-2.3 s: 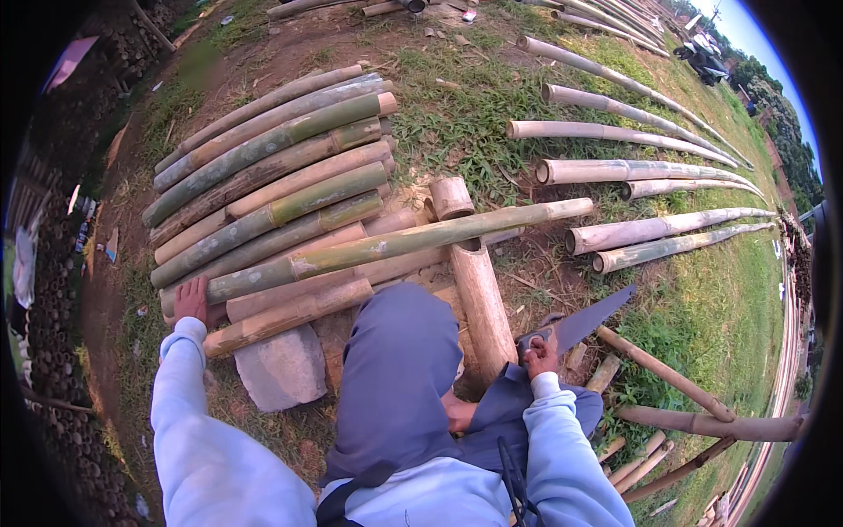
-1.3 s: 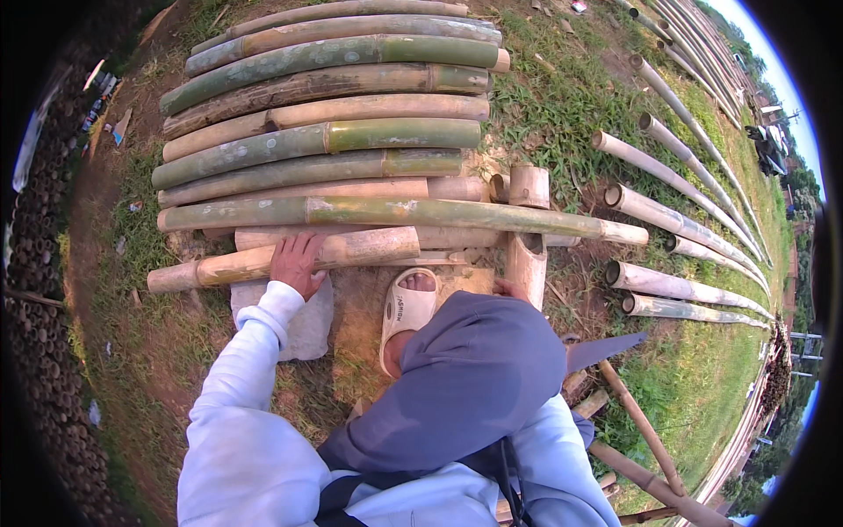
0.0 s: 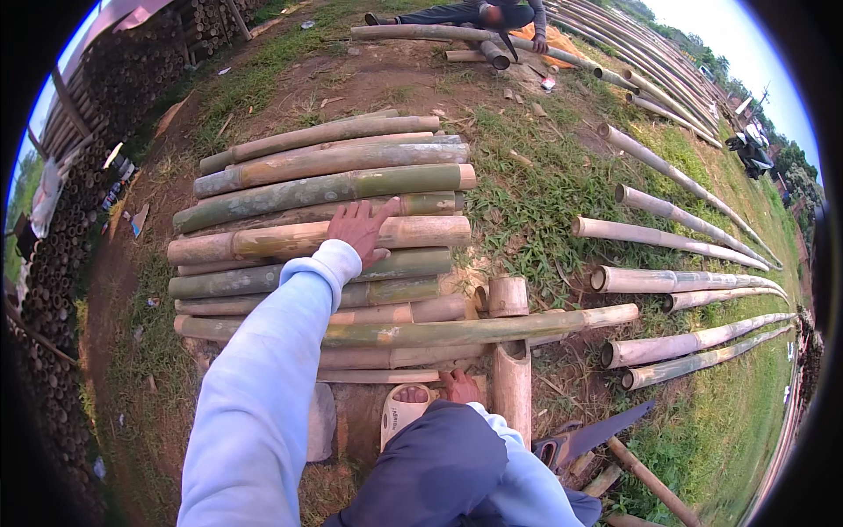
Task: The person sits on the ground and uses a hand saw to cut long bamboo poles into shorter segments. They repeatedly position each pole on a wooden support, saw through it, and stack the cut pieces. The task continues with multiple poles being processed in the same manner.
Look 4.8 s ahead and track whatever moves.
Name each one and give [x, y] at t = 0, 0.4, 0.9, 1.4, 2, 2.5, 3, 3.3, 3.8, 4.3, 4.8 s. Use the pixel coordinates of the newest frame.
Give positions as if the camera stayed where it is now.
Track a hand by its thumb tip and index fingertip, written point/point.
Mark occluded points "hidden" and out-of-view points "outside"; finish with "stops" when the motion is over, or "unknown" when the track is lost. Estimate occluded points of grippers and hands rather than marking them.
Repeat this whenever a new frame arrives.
long green-yellow bamboo pole: [369, 335] [352, 335] [336, 341] [336, 341] [336, 341] [336, 341] [336, 341] [419, 337] [412, 336] [431, 332] [417, 335]
thin pale bamboo stick: [356, 377] [336, 373] [327, 378] [302, 351] [317, 337] [313, 337] [318, 336] [319, 334] [305, 329] [320, 318] [297, 326]
left hand: [373, 248]/[395, 209] [367, 332]/[366, 294] [340, 387]/[331, 373] [334, 370]/[329, 341] [342, 355]/[333, 327] [359, 355]/[350, 318] [398, 352]/[395, 319] [397, 349]/[398, 319] [387, 342]/[388, 314] stops
right hand: [442, 394]/[440, 374] [429, 383]/[431, 367] [439, 387]/[435, 372] [457, 361]/[457, 353] [443, 349]/[451, 329] [443, 349]/[446, 331] [459, 355]/[465, 333] [539, 433]/[558, 420] [527, 445]/[539, 443] [515, 445]/[530, 440] [557, 436]/[574, 437]

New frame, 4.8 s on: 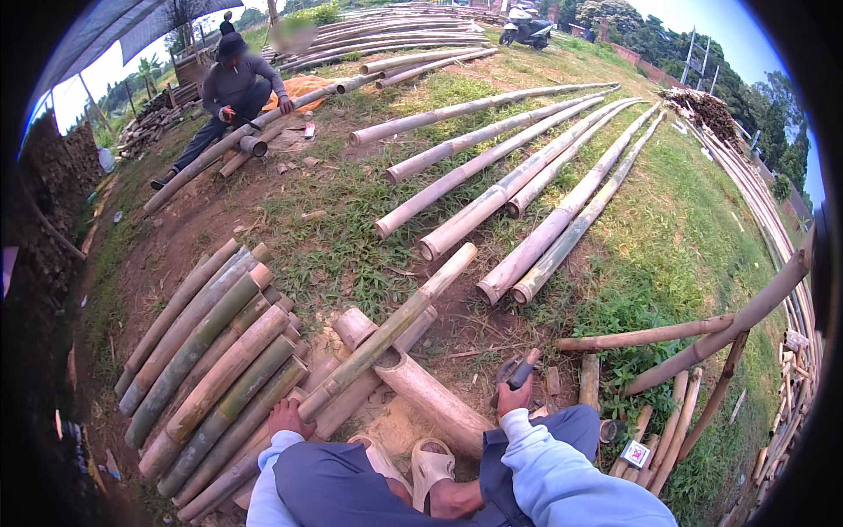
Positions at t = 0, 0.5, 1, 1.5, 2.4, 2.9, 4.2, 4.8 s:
hand saw: [522, 372] [506, 322] [373, 395] [380, 390] [357, 366] [357, 359] [389, 402] [372, 380]
long green-yellow bamboo pole: [306, 407] [301, 406] [303, 399] [309, 388] [314, 382] stops
thin pale bamboo stick: [253, 461] [260, 456] [267, 448] [273, 444] [277, 439] stops
left hand: [309, 427]/[293, 406] [314, 424]/[299, 403] [321, 419]/[307, 399] [330, 411]/[316, 390] stops
right hand: [498, 384]/[516, 371] [522, 423]/[532, 415] [429, 455]/[437, 446] [434, 456]/[441, 447] [405, 429]/[407, 422] [404, 423]/[407, 419] [446, 466]/[440, 455] [424, 444]/[424, 438]

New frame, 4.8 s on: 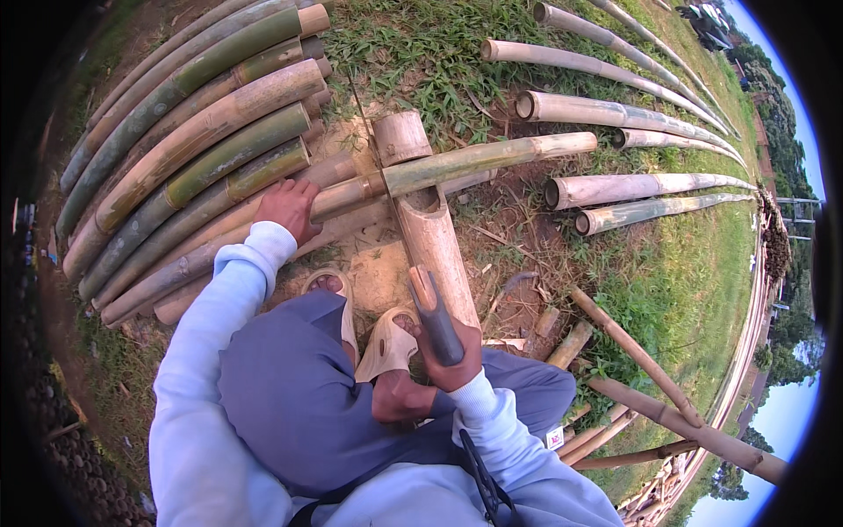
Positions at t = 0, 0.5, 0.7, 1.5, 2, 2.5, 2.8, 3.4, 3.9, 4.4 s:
hand saw: [400, 224] [401, 242] [393, 204] [383, 187] [429, 320] [393, 210] [429, 326] [418, 295] [382, 190] [390, 196]
thin pale bamboo stick: [233, 244] [230, 239] [221, 256] [218, 240] [220, 255] [225, 261] [229, 264] [227, 266] [224, 262] [238, 249]
right hand: [419, 338]/[423, 329] [426, 355]/[426, 341] [415, 326]/[418, 317] [396, 292]/[401, 278] [449, 423]/[452, 401] [405, 317]/[411, 309] [453, 431]/[454, 420] [439, 401]/[441, 390] [404, 294]/[410, 288] [409, 297]/[414, 296]

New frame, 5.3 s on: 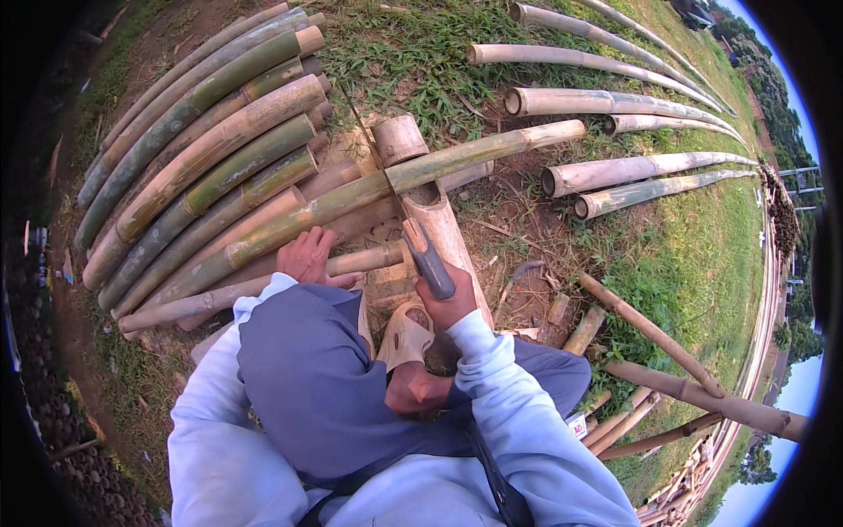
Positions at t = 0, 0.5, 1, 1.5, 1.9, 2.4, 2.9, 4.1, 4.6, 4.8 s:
hand saw: [394, 195] [393, 193] [398, 208] [422, 264] [393, 191] [401, 200] [412, 234] [412, 233] [398, 201] [415, 261]
long green-yellow bamboo pole: [274, 235] [261, 234] [258, 237] [246, 247] [256, 235] [254, 238] [246, 241] [245, 248] stops
left hand: [339, 265]/[326, 234] [337, 202]/[338, 189] [344, 214]/[337, 189] [343, 224]/[337, 197] [349, 210]/[345, 186] [351, 212]/[344, 189] [346, 221]/[342, 193] stops
right hand: [415, 280]/[418, 273] [415, 292]/[419, 284] [428, 304]/[430, 294] [455, 367]/[457, 349] [424, 274]/[427, 267] [427, 284]/[428, 273] [443, 335]/[444, 319] [441, 321]/[445, 306] [422, 291]/[427, 279] [448, 357]/[451, 342]

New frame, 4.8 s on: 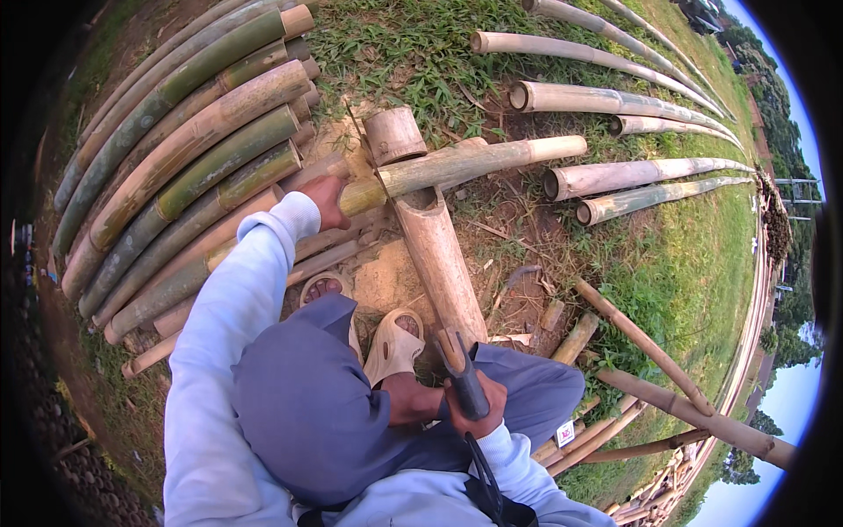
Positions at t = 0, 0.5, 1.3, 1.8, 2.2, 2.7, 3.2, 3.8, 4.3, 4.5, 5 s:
hand saw: [412, 270] [412, 259] [489, 216] [547, 318] [559, 273] [543, 254] stops
long green-yellow bamboo pole: [227, 253] [222, 252] [230, 253] [152, 197] [158, 122] stops
short pale green bamboo offcut: hidden hidden [483, 166] [483, 166] [483, 166] [488, 164] [563, 199] [610, 465] [557, 483] [559, 460] [558, 455]
left hand: [342, 223]/[339, 188] [338, 222]/[334, 190] [327, 243]/[323, 205] [277, 151]/[274, 107] [255, 65]/[254, 42] [402, 196]/[386, 153] [487, 194]/[459, 192] [528, 502]/[542, 457] [559, 408]/[591, 359] [519, 349]/[552, 276] [217, 406]/[197, 316]
right hand: [444, 375]/[448, 360] [433, 361]/[440, 348] [472, 327]/[481, 322] [515, 325]/[543, 318] [495, 292]/[522, 286] [483, 301]/[495, 284] [549, 251]/[504, 238] [532, 504]/[561, 466] [467, 506]/[495, 510] [465, 497]/[495, 500] [500, 482]/[530, 485]

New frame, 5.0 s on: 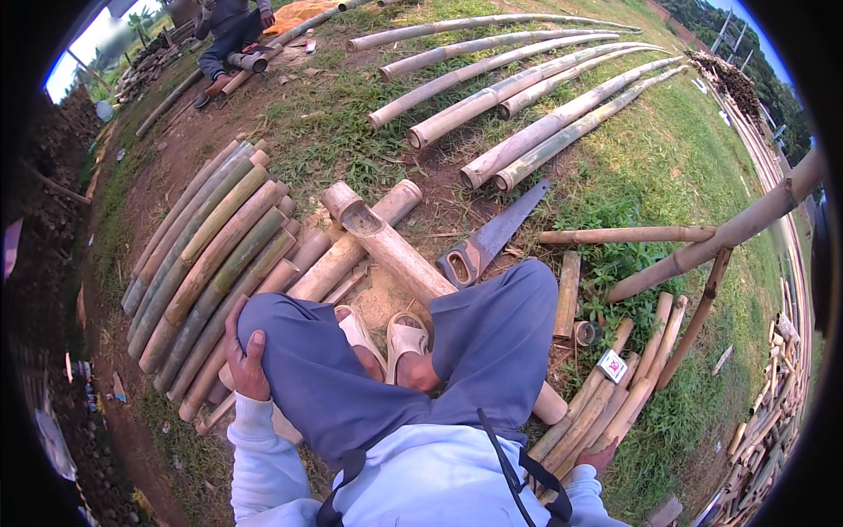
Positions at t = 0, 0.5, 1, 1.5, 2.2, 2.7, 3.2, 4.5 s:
thick tan bamboo segment: [202, 270] [202, 270] [202, 270] [202, 270] [202, 270] [202, 270] [202, 270] [230, 286]
long green-yellow bamboo pole: [188, 257] [188, 257] [188, 257] [188, 257] [188, 257] [188, 257] [188, 257] [206, 269]
left hand: [256, 328]/[247, 299] [272, 364]/[278, 348] [284, 380]/[249, 360] [280, 389]/[229, 368] [252, 372]/[213, 341] [215, 375]/[215, 361] [135, 383]/[142, 392] [145, 376]/[153, 374]
right hand: [588, 449]/[620, 436] [524, 358]/[518, 347] [508, 358]/[478, 366] [612, 360]/[625, 354] [591, 365]/[612, 353] [464, 217]/[463, 203] [288, 151]/[303, 154] [287, 160]/[285, 173]

